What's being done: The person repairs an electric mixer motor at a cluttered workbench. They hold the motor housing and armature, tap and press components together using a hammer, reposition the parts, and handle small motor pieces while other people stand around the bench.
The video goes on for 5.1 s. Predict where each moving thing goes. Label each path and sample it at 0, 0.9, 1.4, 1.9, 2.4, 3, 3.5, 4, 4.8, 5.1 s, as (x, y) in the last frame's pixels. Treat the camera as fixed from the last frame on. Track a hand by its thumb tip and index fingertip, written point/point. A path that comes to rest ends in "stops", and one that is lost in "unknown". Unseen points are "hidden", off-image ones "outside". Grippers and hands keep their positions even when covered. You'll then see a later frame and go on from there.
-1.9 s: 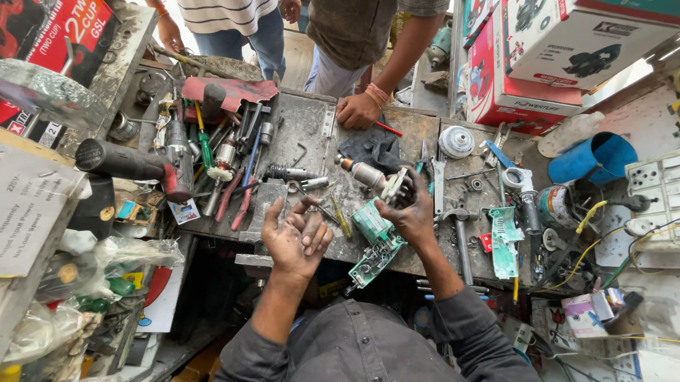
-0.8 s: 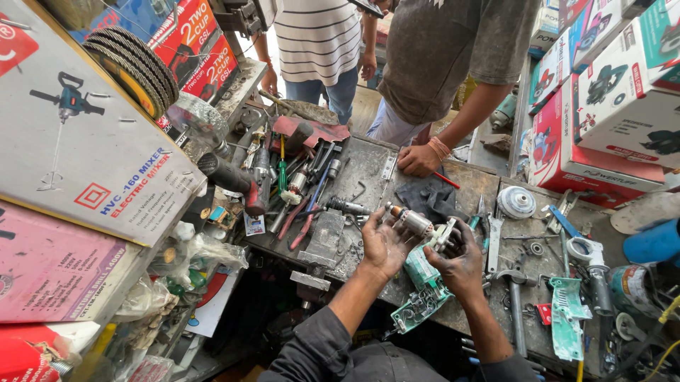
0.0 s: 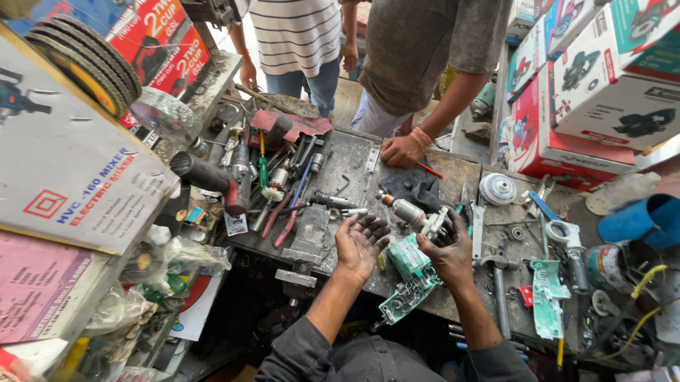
motor armature with metal end plate: (414, 215) (408, 211) (396, 215) (378, 244) (384, 218) (386, 222) (399, 213) (389, 212) stops
left hand: (354, 215)/(373, 217) (362, 209)/(381, 203) (357, 219)/(363, 213) (371, 260)/(377, 235) (377, 224)/(380, 202) (383, 239)/(374, 197) (405, 226)/(381, 195) (397, 227)/(373, 194) (395, 230)/(371, 200) (398, 226)/(376, 192)
right hand: (419, 237)/(440, 207) (412, 236)/(437, 204) (402, 236)/(426, 207) (369, 262)/(397, 229) (389, 241)/(408, 215) (411, 235)/(419, 220) (412, 235)/(419, 221) (466, 213)/(490, 195) outside outside

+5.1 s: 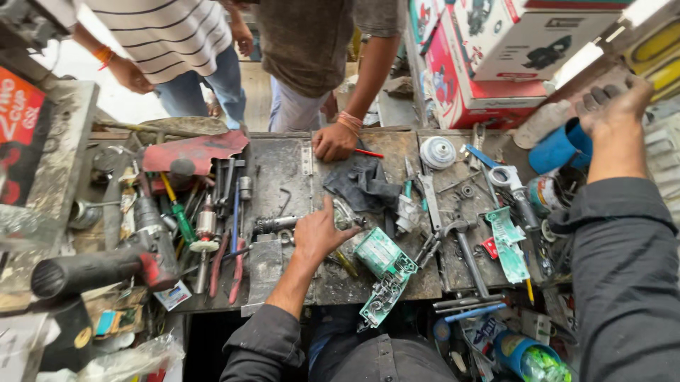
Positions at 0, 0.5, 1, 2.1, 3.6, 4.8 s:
left hand: (359, 231)/(324, 200) (362, 232)/(327, 206) (363, 227)/(325, 208) (361, 230)/(327, 215) (358, 230)/(326, 217) (359, 227)/(325, 208)
right hand: (645, 49)/(598, 61) (633, 72)/(596, 82) (627, 79)/(593, 89) (624, 81)/(592, 92) (556, 174)/(548, 164) outside

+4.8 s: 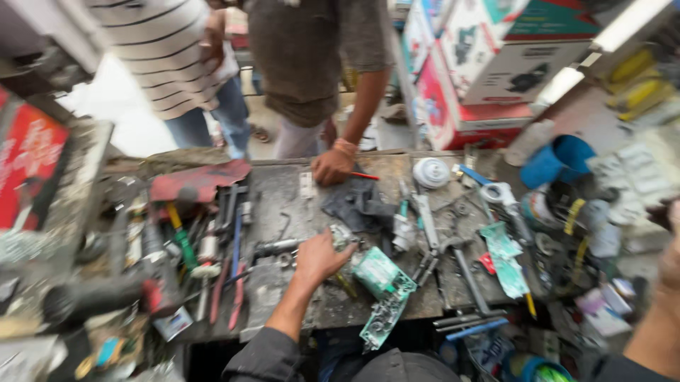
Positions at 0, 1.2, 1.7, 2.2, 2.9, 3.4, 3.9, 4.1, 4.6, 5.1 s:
right hand: (667, 206)/(667, 200) outside outside outside (587, 214)/(585, 209) (638, 266)/(634, 260) outside outside (519, 269)/(518, 263) (522, 299)/(518, 294)

